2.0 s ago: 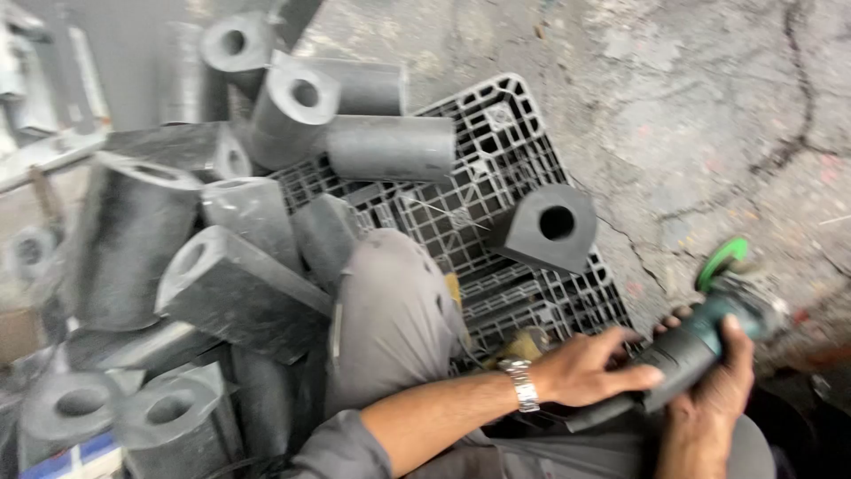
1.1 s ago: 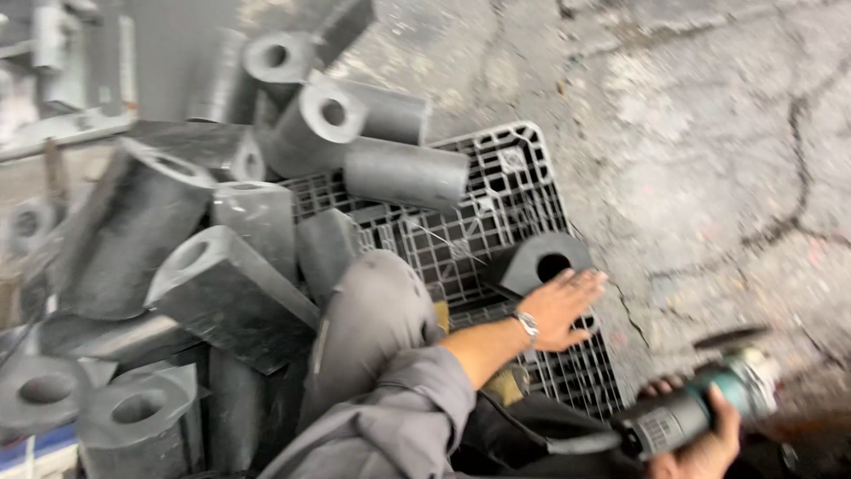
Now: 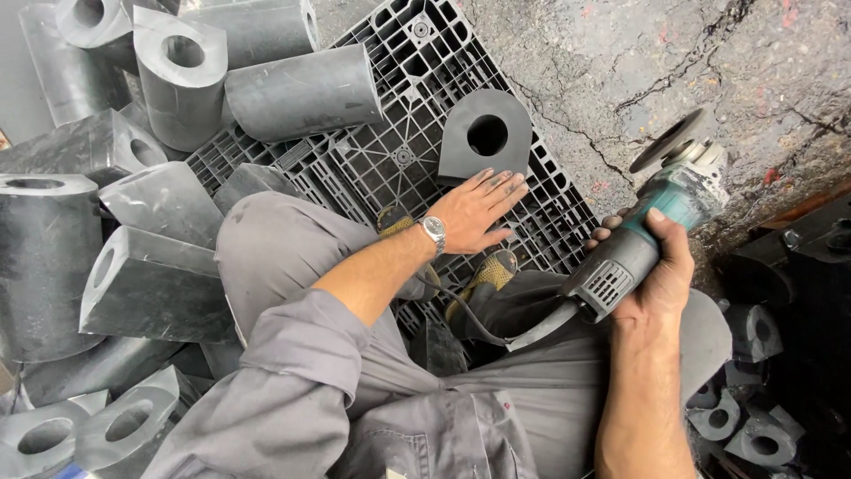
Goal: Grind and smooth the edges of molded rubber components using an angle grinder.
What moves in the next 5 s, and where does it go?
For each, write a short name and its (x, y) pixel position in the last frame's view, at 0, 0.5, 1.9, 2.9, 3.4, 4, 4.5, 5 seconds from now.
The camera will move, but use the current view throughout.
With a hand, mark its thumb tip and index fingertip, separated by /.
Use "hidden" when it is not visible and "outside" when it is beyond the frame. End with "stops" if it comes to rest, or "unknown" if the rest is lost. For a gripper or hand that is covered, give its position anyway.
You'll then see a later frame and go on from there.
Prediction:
teal angle grinder with green disc: (661, 213) (658, 209) hidden hidden (661, 236) (635, 211) (653, 205) (636, 221)
dark D-shaped rubber block with bore: (484, 138) (483, 140) outside (434, 21) (460, 34) stops
dark D-shaped rubber block with bore: (303, 93) (303, 93) (303, 93) (303, 93) (303, 93) (375, 109) (503, 173) (510, 182)
left hand: (509, 233)/(517, 183) (490, 188)/(466, 141) (453, 16)/outside (475, 72)/(497, 47) (414, 113)/(413, 96) (400, 142)/(408, 125) (485, 180)/(491, 178) (487, 194)/(504, 183)

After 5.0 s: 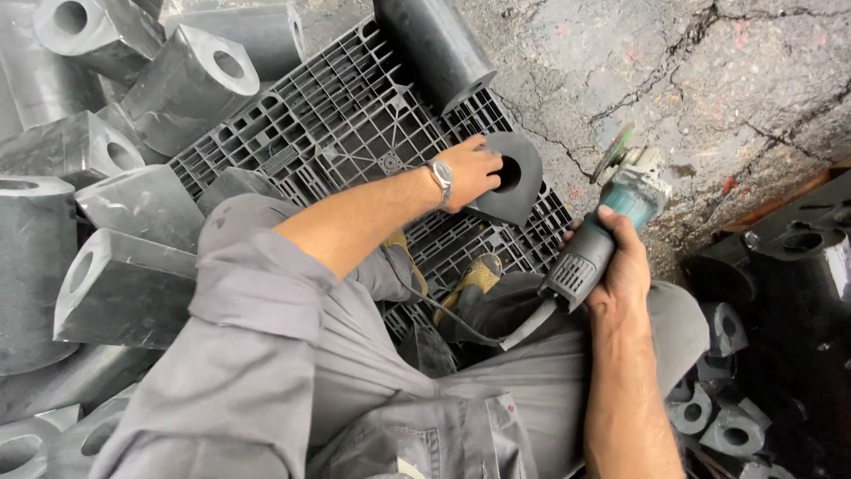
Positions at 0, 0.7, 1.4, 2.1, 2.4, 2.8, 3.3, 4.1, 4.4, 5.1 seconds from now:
teal angle grinder with green disc: (617, 213) (607, 236) (563, 215) (515, 238) (516, 243) (519, 245) (516, 240) (554, 252) (557, 252) (543, 251)
dark D-shaped rubber block with bore: (495, 180) (475, 174) stops
left hand: (475, 192)/(491, 180) (552, 318)/(526, 285) (536, 260)/(535, 261) (492, 277)/(502, 289) (491, 278)/(504, 294) (494, 282)/(506, 297) (494, 279)/(508, 294) (518, 284)/(520, 298) (541, 289)/(526, 303) (523, 283)/(510, 294)
right hand: (605, 211)/(591, 216) (602, 229)/(591, 225) (531, 233)/(559, 219) (490, 261)/(518, 244) (489, 263)/(517, 247) (492, 266)/(522, 251) (488, 262)/(518, 249) (519, 266)/(549, 260) (534, 258)/(551, 256) (519, 253)/(534, 254)

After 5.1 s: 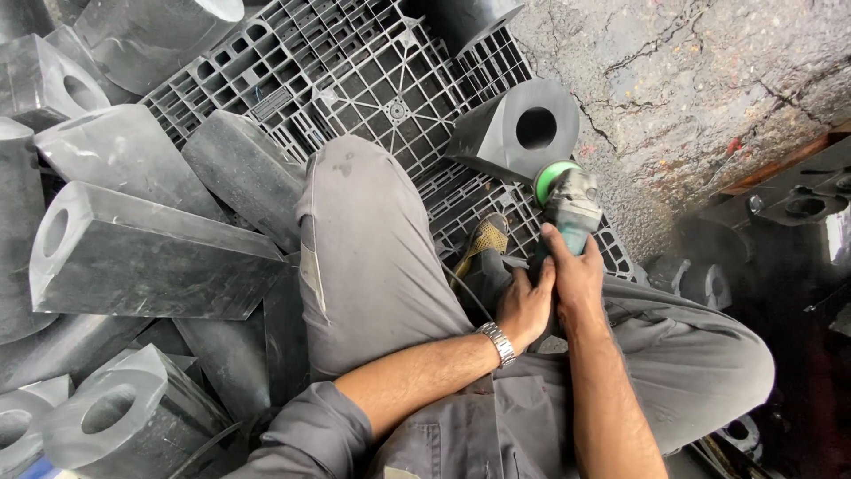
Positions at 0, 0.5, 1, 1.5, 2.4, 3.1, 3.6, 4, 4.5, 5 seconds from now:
teal angle grinder with green disc: (569, 226) (587, 225) (585, 215) (586, 186) (586, 167) (603, 194) (586, 175) (578, 165) (552, 173) (569, 190)
left hand: (548, 259)/(523, 268) (569, 264)/(549, 282) (567, 251)/(546, 268) (565, 234)/(545, 255) (566, 205)/(542, 222) (579, 227)/(540, 229) (566, 219)/(551, 234) (564, 209)/(550, 223) (542, 225)/(536, 234) (553, 234)/(542, 238)
right hand: (548, 228)/(558, 229) (566, 227)/(575, 227) (565, 217)/(573, 219) (566, 189)/(571, 196) (564, 170)/(573, 173) (581, 189)/(589, 193) (561, 180)/(575, 178) (553, 172)/(568, 169) (526, 189)/(545, 178) (544, 203)/(562, 193)

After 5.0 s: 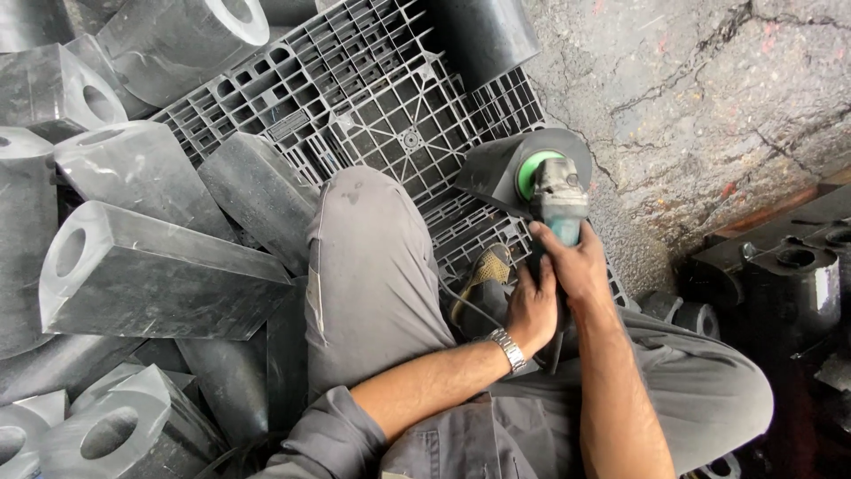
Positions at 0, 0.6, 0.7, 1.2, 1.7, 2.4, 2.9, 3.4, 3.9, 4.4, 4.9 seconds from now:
teal angle grinder with green disc: (560, 216) (557, 196) (567, 193) (578, 201) (708, 259) (526, 233) (520, 225) (527, 232) (533, 226) (521, 215) (531, 215)
left hand: (544, 257)/(532, 260) (541, 242)/(532, 247) (547, 239)/(538, 251) (562, 244)/(545, 256) (631, 382)/(647, 315) (510, 274)/(513, 287) (507, 269)/(510, 279) (509, 269)/(513, 278) (516, 267)/(510, 277) (509, 258)/(506, 269) (509, 255)/(508, 270)
right hand: (536, 227)/(553, 217) (531, 210)/(551, 204) (541, 203)/(556, 198) (559, 209)/(566, 205) (744, 283)/(680, 265) (506, 258)/(522, 236) (493, 249)/(518, 228) (500, 253)/(526, 239) (505, 245)/(528, 232) (492, 237)/(517, 220) (500, 232)/(526, 220)

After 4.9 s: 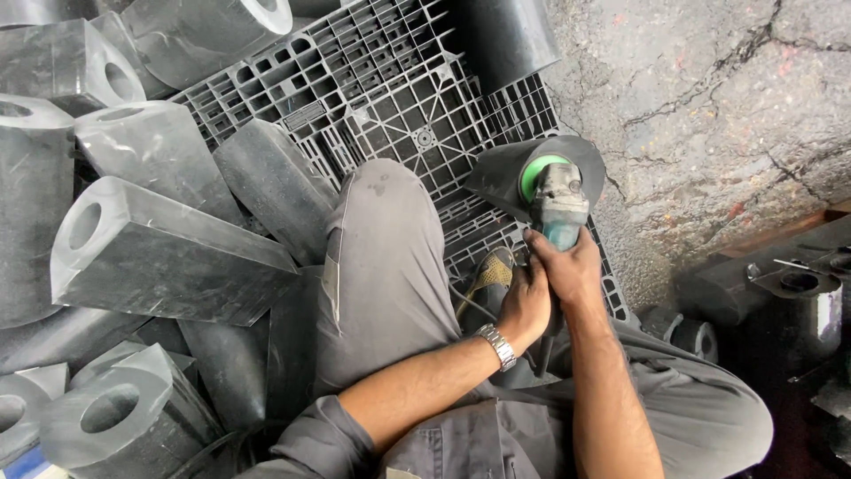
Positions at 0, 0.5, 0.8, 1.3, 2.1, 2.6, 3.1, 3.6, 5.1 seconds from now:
teal angle grinder with green disc: (560, 220) (566, 223) (570, 215) (574, 212) (566, 231) (540, 245) (550, 250) (563, 253) (549, 236)
left hand: (535, 258)/(529, 273) (543, 261)/(529, 273) (539, 251)/(535, 268) (552, 248)/(536, 249) (545, 270)/(530, 278) (531, 288)/(525, 294) (535, 293)/(536, 303) (541, 294)/(537, 303) (538, 283)/(532, 282)
right hand: (530, 234)/(554, 225) (536, 236)/(555, 230) (539, 227)/(562, 223) (543, 225)/(564, 221) (539, 245)/(562, 238) (517, 268)/(541, 249) (526, 272)/(551, 251) (534, 273)/(563, 260) (522, 258)/(549, 242)

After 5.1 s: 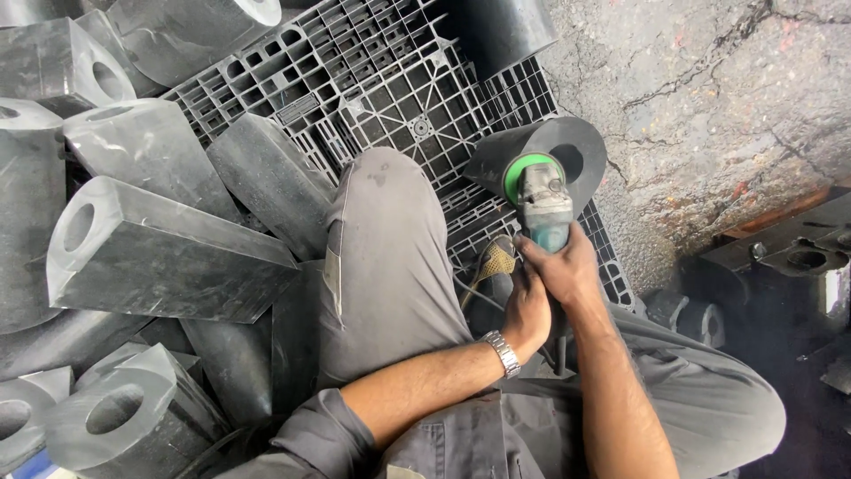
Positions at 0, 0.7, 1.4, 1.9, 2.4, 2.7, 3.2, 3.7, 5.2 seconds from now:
teal angle grinder with green disc: (545, 220) (546, 214) (553, 218) (550, 195) (575, 205) (580, 200) (612, 195) (585, 195) (595, 209)
left hand: (535, 267)/(530, 267) (531, 259)/(524, 270) (540, 275)/(533, 256) (531, 239)/(528, 251) (547, 245)/(531, 255) (548, 236)/(534, 249) (582, 235)/(558, 247) (568, 239)/(545, 244) (572, 249)/(555, 266)
right hand: (519, 242)/(546, 225) (517, 235)/(540, 220) (522, 235)/(545, 224) (518, 213)/(549, 204) (541, 216)/(563, 212) (547, 209)/(571, 204) (578, 203)/(594, 197) (555, 207)/(576, 202) (568, 218)/(581, 218)

